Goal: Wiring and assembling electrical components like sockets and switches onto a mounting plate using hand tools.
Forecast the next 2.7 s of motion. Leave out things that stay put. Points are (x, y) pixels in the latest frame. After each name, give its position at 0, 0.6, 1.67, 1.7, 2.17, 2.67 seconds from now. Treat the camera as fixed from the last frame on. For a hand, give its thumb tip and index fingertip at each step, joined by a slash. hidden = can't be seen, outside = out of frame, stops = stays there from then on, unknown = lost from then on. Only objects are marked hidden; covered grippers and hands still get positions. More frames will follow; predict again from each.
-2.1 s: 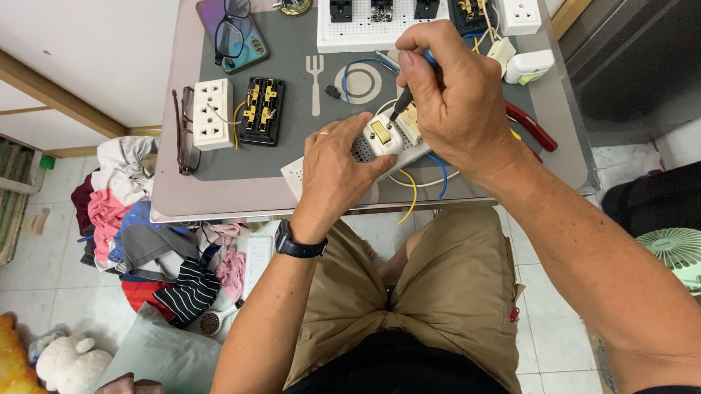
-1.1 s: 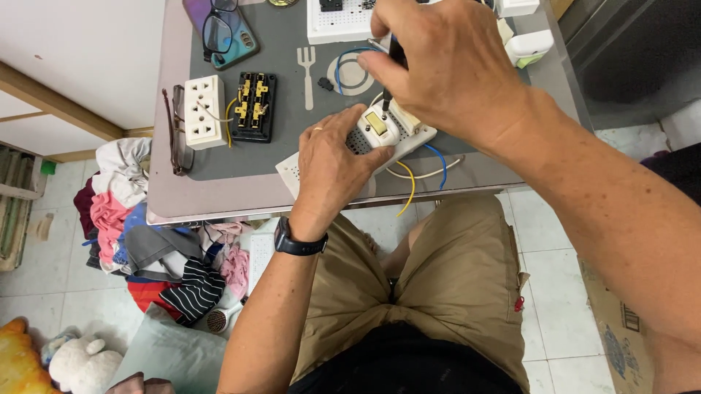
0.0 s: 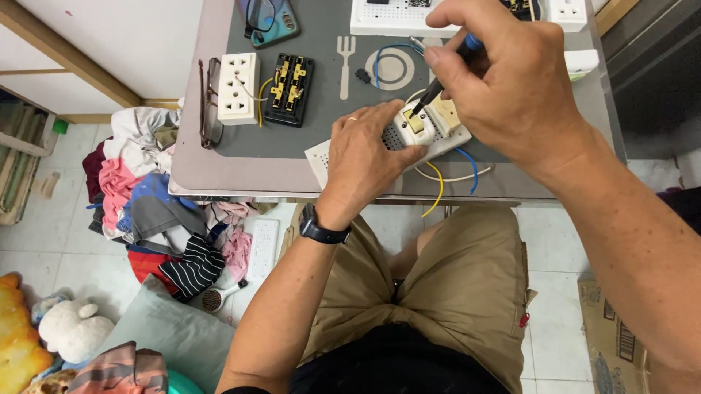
black screwdriver with blue cap: (442, 79) (434, 85) (429, 78) (428, 79) (425, 74) (433, 76)
right hand: (435, 52)/(435, 26) (430, 58)/(430, 38) (416, 65)/(420, 49) (411, 64)/(421, 49) (400, 65)/(412, 26) (431, 74)/(420, 46)

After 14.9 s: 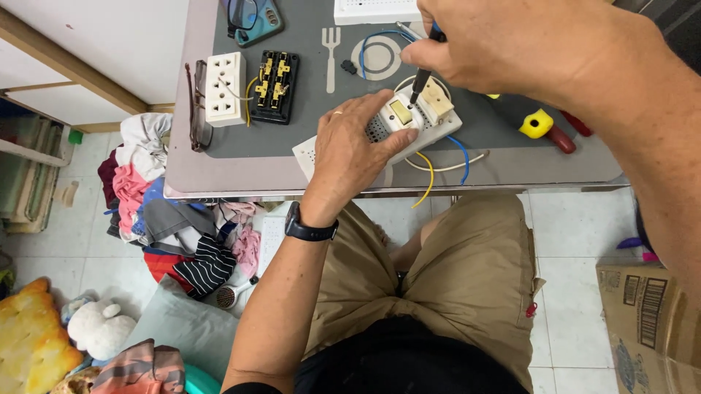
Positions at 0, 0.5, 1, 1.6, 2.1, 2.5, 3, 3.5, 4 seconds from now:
black screwdriver with blue cap: (428, 60) (425, 60) (549, 19) (575, 238) (530, 202) (406, 148) (442, 130) (414, 137) (424, 127)
black socket base with brass contacts and wires: (274, 86) (274, 86) (274, 86) (281, 78) (297, 67) (344, 94) (338, 97) (336, 97) (324, 99)
left hand: (413, 133)/(391, 93) (413, 135)/(390, 91) (401, 115)/(368, 94) (304, 101)/(270, 82) (296, 91)/(270, 29) (338, 132)/(313, 55) (342, 137)/(310, 60) (325, 126)/(325, 74) (319, 129)/(301, 83)
right hand: (420, 46)/(458, 39) (412, 53)/(447, 38) (565, 4)/outside (621, 177)/(579, 213) (484, 188)/(480, 179) (369, 158)/(367, 163) (396, 149)/(404, 150) (399, 151)/(398, 151) (389, 143)/(392, 147)

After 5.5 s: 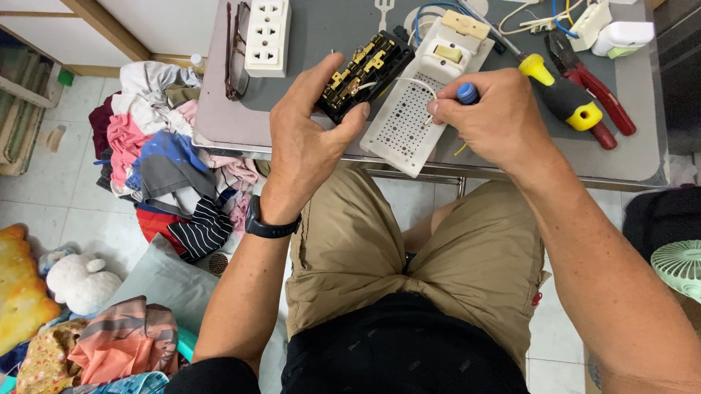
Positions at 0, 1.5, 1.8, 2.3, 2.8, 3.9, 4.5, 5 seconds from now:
black screwdriver with blue cap: (468, 96) (479, 140) (478, 139) (479, 142) (483, 144) (499, 128) (446, 181) (422, 176)
white perforated mounting plate with switch: (427, 98) (427, 98) (427, 98) (427, 98) (427, 98) (427, 98) (421, 100) (419, 76)
black socket base with brass contacts and wires: (365, 76) (451, 93) (453, 93) (457, 95) (459, 100) (442, 95) (404, 94) (405, 86)
left hand: (362, 107)/(341, 58) (388, 107)/(367, 108) (379, 110)/(367, 125) (395, 103)/(396, 116) (403, 106)/(396, 127) (414, 119)/(418, 74) (390, 124)/(389, 96) (434, 138)/(396, 50)
right hand: (432, 105)/(434, 108) (486, 75)/(486, 84) (485, 77)/(483, 81) (491, 79)/(481, 75) (494, 85)/(479, 72) (464, 119)/(480, 70) (411, 169)/(403, 178) (397, 163)/(399, 157)

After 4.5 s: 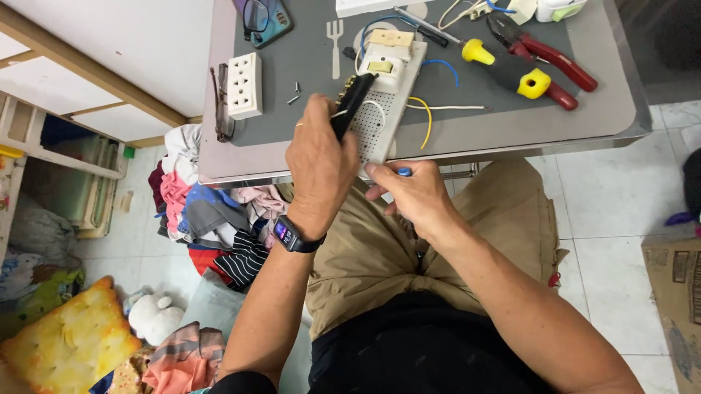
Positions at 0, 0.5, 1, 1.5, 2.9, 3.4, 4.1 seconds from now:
black screwdriver with blue cap: (404, 174) (378, 173) (367, 119) (373, 131) (421, 156) (383, 135) (414, 170)
white perforated mounting plate with switch: (382, 107) (372, 87) (348, 87) (345, 88) (352, 72) (385, 87) (392, 105)
black socket base with brass contacts and wires: (349, 106) (342, 100) (321, 86) (320, 75) (317, 90) (346, 105) (364, 121)
left hand: (346, 135)/(334, 111) (375, 138)/(332, 72) (328, 113)/(316, 75) (314, 106)/(319, 73) (336, 110)/(317, 67) (368, 121)/(350, 94) (387, 150)/(369, 126)
right hand: (367, 169)/(367, 179) (351, 167)/(355, 161) (337, 120)/(338, 108) (340, 137)/(346, 125) (407, 154)/(407, 152) (363, 128)/(376, 133) (414, 164)/(424, 179)

